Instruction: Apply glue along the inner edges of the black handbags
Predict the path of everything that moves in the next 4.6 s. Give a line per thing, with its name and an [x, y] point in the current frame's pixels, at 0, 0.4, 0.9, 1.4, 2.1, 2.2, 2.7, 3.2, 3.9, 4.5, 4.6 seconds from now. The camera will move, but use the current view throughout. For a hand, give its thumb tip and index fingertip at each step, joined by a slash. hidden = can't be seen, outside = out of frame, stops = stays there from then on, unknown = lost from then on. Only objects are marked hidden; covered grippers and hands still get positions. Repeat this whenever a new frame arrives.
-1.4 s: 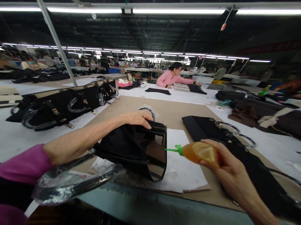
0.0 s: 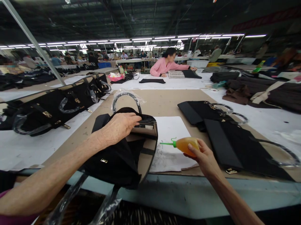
black handbag with tan lining: [123, 152] [125, 157] [126, 157] [126, 158] [127, 158] [127, 158] [127, 158] stops
glue bottle with green nozzle: [186, 146] [180, 143] [176, 142] [177, 148] [175, 156] [175, 158] [174, 169] [175, 176] [177, 179] [177, 175] [176, 172]
left hand: [138, 123]/[140, 125] [137, 134]/[140, 135] [138, 133]/[140, 134] [138, 134]/[140, 134] [138, 135]/[141, 134] [138, 135]/[142, 134] [139, 136]/[141, 134] stops
right hand: [189, 144]/[189, 141] [179, 141]/[181, 138] [176, 141]/[178, 138] [179, 146]/[178, 144] [177, 154]/[175, 152] [176, 156]/[175, 154] [176, 167]/[173, 162] [177, 174]/[174, 169] [179, 175]/[175, 172] [177, 176]/[179, 166] [175, 175]/[179, 164]

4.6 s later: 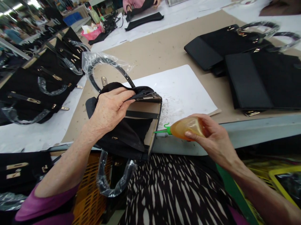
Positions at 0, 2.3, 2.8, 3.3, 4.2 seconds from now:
black handbag with tan lining: [126, 126] [129, 110] [119, 108] [129, 112] [136, 107]
glue bottle with green nozzle: [186, 129] hidden hidden outside [179, 16]
left hand: [133, 99]/[137, 98] [157, 150]/[153, 153] [146, 85]/[144, 89] [115, 105]/[121, 98] [120, 78]/[120, 92]

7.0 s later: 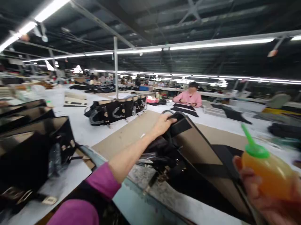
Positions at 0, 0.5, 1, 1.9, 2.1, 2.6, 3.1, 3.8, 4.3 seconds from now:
black handbag with tan lining: [188, 162] [171, 153] [163, 160] [176, 167] [176, 169] [176, 170] [177, 169] stops
glue bottle with green nozzle: hidden [293, 195] [292, 193] [289, 188] [292, 193] [286, 191] [272, 203] [246, 221] outside
left hand: [176, 120]/[177, 122] [186, 124]/[183, 125] [182, 137]/[182, 139] [199, 147]/[200, 150] [199, 148]/[200, 150] [200, 149]/[202, 151] [201, 150]/[199, 151] [201, 151]/[198, 152] [202, 153]/[198, 153]

